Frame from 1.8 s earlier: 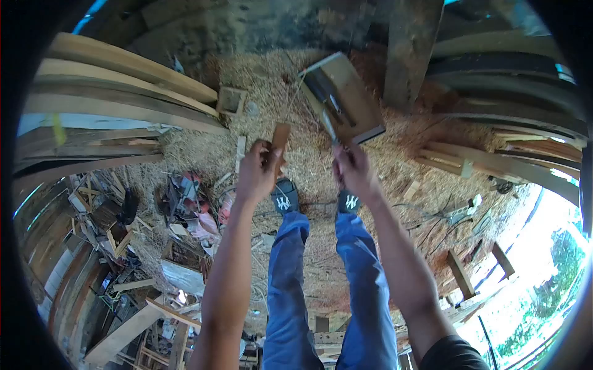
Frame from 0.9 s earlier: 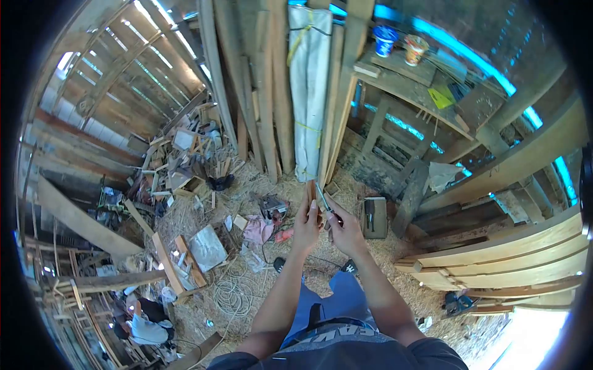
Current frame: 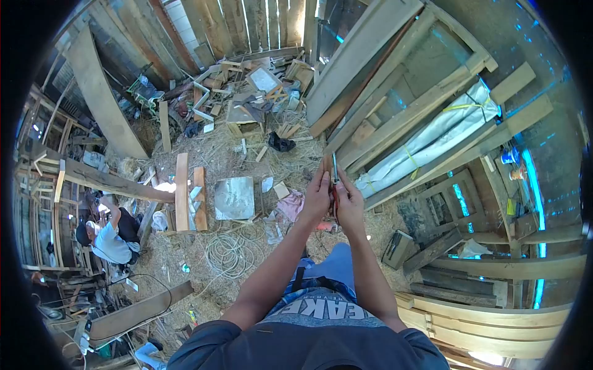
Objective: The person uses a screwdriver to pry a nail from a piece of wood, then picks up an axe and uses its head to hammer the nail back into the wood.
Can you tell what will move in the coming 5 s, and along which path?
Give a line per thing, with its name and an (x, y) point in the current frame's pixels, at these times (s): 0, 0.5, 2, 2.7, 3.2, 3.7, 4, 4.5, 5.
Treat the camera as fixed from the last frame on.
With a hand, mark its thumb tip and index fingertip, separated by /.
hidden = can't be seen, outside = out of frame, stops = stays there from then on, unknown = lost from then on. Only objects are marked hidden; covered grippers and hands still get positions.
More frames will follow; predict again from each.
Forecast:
small brown wood block: (327, 167) (271, 135) (245, 77) (247, 111) (244, 110) (250, 105) (253, 109) (253, 110) (249, 112)
flag-pattern screwdriver: (335, 184) (281, 149) (259, 74) (256, 110) (248, 112) (258, 109) stops
left hand: (325, 172)/(325, 161) (267, 137)/(267, 126) (243, 74)/(247, 72) (247, 108)/(250, 103) (241, 109)/(244, 102) (249, 106)/(252, 99) (252, 108)/(257, 104) stops
right hand: (339, 180)/(339, 162) (283, 144)/(279, 128) (260, 73)/(260, 70) (255, 109)/(258, 104) (246, 113)/(248, 106) (254, 109)/(257, 105) stops

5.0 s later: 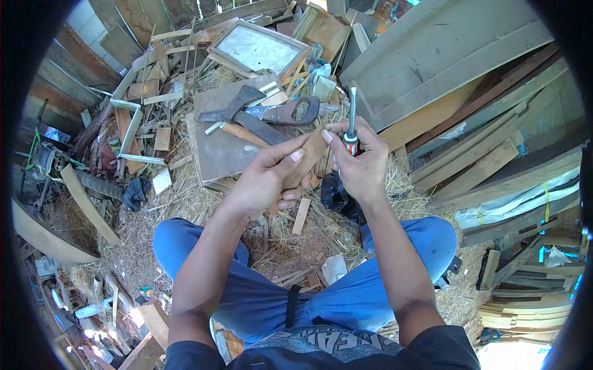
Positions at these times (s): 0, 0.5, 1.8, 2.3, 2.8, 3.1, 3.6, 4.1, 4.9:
small brown wood block: (305, 159) (311, 140) (318, 134) (314, 133) (283, 128) (285, 124) (288, 119) (285, 117) (274, 137)
flag-pattern screwdriver: (351, 138) (345, 136) (340, 134) (336, 133) (307, 152) (306, 153) (303, 152) (301, 151) (319, 133)
left hand: (301, 149)/(316, 135) (304, 142)/(314, 126) (311, 144)/(316, 114) (309, 143)/(311, 113) (282, 117)/(293, 103) (285, 121)/(292, 105) (291, 119)/(292, 104) (290, 120)/(290, 105) (272, 113)/(274, 99)
right hand: (325, 133)/(328, 130) (321, 130)/(324, 116) (340, 108)/(325, 121) (335, 107)/(318, 115) (307, 130)/(296, 112) (305, 132)/(295, 107) (303, 132)/(295, 105) (300, 131)/(291, 106) (307, 130)/(303, 116)

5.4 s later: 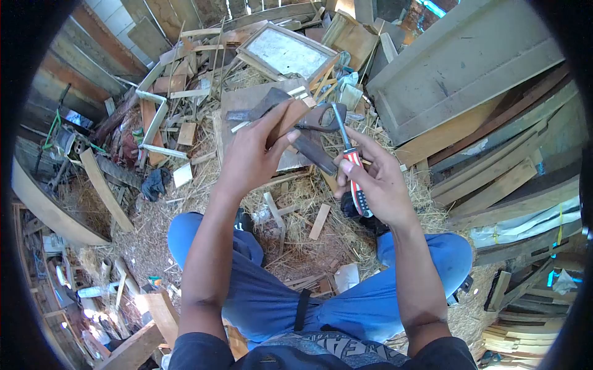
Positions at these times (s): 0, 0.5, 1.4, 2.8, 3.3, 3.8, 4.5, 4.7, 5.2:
small brown wood block: (286, 121) (300, 140) (301, 138) (275, 146) (284, 146) (280, 154) (260, 154) (254, 154) (296, 156)
flag-pattern screwdriver: (350, 155) (352, 182) (349, 182) (335, 188) (341, 185) (332, 191) (352, 165) (406, 140) (343, 157)
left hand: (291, 129)/(284, 103) (299, 145)/(307, 129) (302, 139)/(298, 135) (271, 141)/(270, 148) (290, 147)/(293, 140) (283, 153)/(278, 151) (310, 191)/(295, 186) (253, 149)/(260, 158) (292, 152)/(301, 162)
right hand: (342, 157)/(344, 124) (353, 176)/(342, 144) (352, 174)/(338, 146) (336, 182)/(319, 155) (341, 179)/(323, 154) (335, 183)/(318, 160) (356, 157)/(348, 141) (405, 131)/(393, 117) (319, 150)/(315, 147)

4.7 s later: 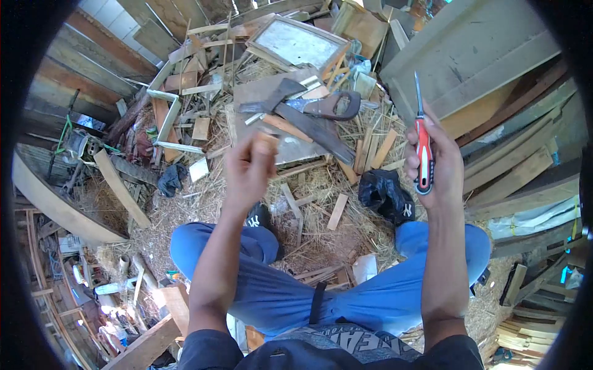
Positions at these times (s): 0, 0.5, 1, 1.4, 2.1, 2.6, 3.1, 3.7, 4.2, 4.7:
small brown wood block: (267, 143) (310, 144) (299, 150) (256, 151) (248, 139) (263, 124) (267, 148) (283, 151) stops
flag-pattern screwdriver: (422, 125) (357, 143) (334, 135) (292, 133) (273, 135) stops
dark-handled axe: (301, 121) (301, 121) (301, 121) (301, 121) (294, 114) (308, 118) (349, 129) (352, 154) (323, 157) (321, 158)
left hand: (266, 138)/(273, 148) (306, 140)/(316, 151) (302, 153)/(302, 146) (255, 157)/(258, 159) (254, 142)/(247, 140) (264, 131)/(258, 119) (264, 158)/(259, 144) (282, 160)/(277, 146) (271, 157)/(277, 146) (273, 154)/(277, 145)
right hand: (420, 116)/(407, 102) (333, 137)/(329, 135) (313, 128)/(313, 133) (286, 133)/(289, 126) (280, 128)/(282, 117) (306, 130)/(322, 117) (322, 167)/(331, 142) (329, 177)/(337, 160) (323, 177)/(320, 145) (322, 176)/(315, 146)

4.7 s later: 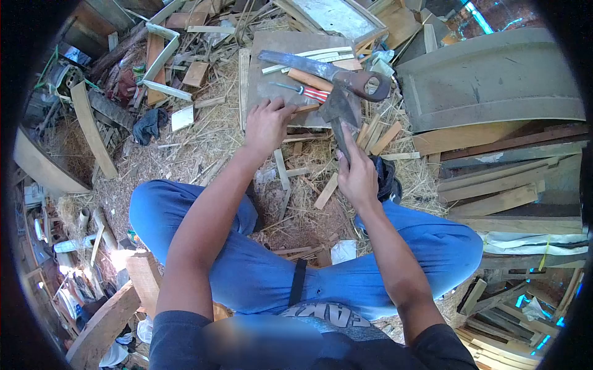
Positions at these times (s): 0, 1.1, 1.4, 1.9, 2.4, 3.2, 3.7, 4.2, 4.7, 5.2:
small brown wood block: (303, 109) (302, 107) (304, 117) (309, 116) (337, 114) (357, 118) (355, 119) (357, 119) (356, 119) (341, 119)
dark-handled axe: (340, 131) (341, 131) (344, 125) (346, 128) (370, 130) (384, 140) (378, 138) (383, 138) (391, 134) (369, 140)
left hand: (289, 114)/(296, 105) (290, 111)/(295, 103) (302, 121)/(301, 105) (304, 122)/(302, 106) (329, 121)/(330, 105) (352, 123)/(353, 110) (351, 125)/(353, 112) (353, 124)/(353, 112) (351, 125)/(352, 112) (335, 124)/(336, 110)
right hand: (344, 151)/(347, 116) (341, 149)/(346, 117) (343, 142)/(356, 109) (345, 148)/(354, 114) (369, 148)/(381, 118) (383, 157)/(397, 128) (381, 160)/(387, 131) (382, 156)/(391, 129) (388, 148)/(404, 122) (369, 159)/(382, 129)

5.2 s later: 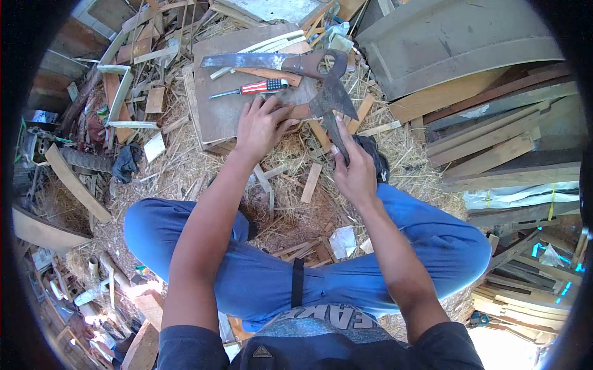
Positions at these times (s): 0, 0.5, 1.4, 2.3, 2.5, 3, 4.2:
small brown wood block: (297, 112) (298, 112) (298, 113) (298, 113) (299, 113) (298, 112) (226, 120)
dark-handled axe: (333, 127) (333, 127) (344, 124) (337, 121) (338, 119) (343, 116) (310, 118)
left hand: (292, 119)/(290, 103) (294, 120)/(292, 107) (294, 118)/(293, 104) (295, 118)/(292, 107) (295, 119)/(292, 107) (294, 120)/(290, 107) (225, 116)/(230, 109)
right hand: (336, 148)/(341, 114) (337, 147)/(338, 114) (338, 141)/(356, 109) (336, 137)/(344, 103) (340, 143)/(342, 108) (340, 138)/(353, 101) (305, 131)/(315, 95)

